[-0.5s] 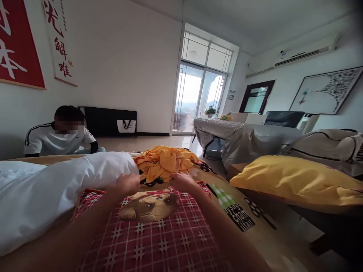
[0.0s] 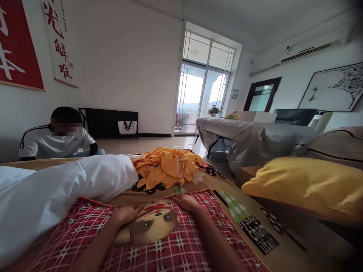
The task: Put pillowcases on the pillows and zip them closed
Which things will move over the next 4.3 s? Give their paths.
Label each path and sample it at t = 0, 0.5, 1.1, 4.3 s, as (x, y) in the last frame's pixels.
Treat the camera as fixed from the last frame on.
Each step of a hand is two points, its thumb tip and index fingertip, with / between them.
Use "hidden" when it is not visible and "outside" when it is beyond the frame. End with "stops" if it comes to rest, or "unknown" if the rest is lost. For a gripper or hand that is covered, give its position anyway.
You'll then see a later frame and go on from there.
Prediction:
red plaid pillow with puppy print: (150, 243) (147, 263) outside outside
left hand: (144, 204)/(136, 210) (109, 218)/(112, 209) (120, 238)/(126, 221) (67, 214)/(80, 191)
right hand: (173, 196)/(173, 199) (202, 197)/(204, 194) (189, 214)/(188, 202) (221, 214)/(216, 201)

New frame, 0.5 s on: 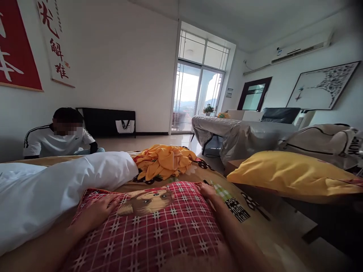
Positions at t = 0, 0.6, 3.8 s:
red plaid pillow with puppy print: (149, 233) (146, 243) (146, 260)
left hand: (118, 200)/(119, 196) (127, 215)/(131, 204) (89, 193)/(95, 179)
right hand: (193, 185)/(195, 183) (182, 197)/(182, 189) (206, 195)/(204, 186)

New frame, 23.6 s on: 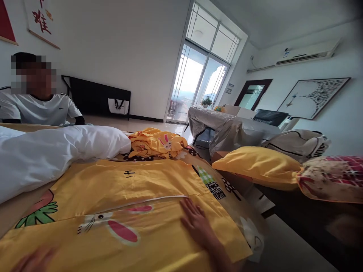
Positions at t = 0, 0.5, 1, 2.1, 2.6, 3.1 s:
yellow rabbit-print pillowcase: (128, 212) (128, 214) (131, 210) (137, 201) (133, 193) (135, 195)
right hand: (180, 220)/(179, 204) (142, 243)/(141, 220) (166, 192)/(166, 182) (177, 168)/(176, 160) (165, 169)/(166, 165) (161, 174)/(160, 167)

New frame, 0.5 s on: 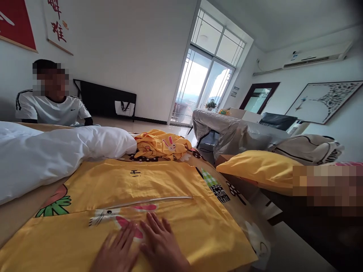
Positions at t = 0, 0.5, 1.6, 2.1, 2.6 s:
yellow rabbit-print pillowcase: (133, 212) (137, 207) (141, 200) (138, 192) (140, 194)
left hand: (124, 254)/(129, 233) (122, 199)/(128, 186) unknown
right hand: (147, 240)/(146, 217) (170, 192)/(170, 182) (181, 169)/(180, 162) (169, 170)/(170, 166) (165, 174)/(164, 168)

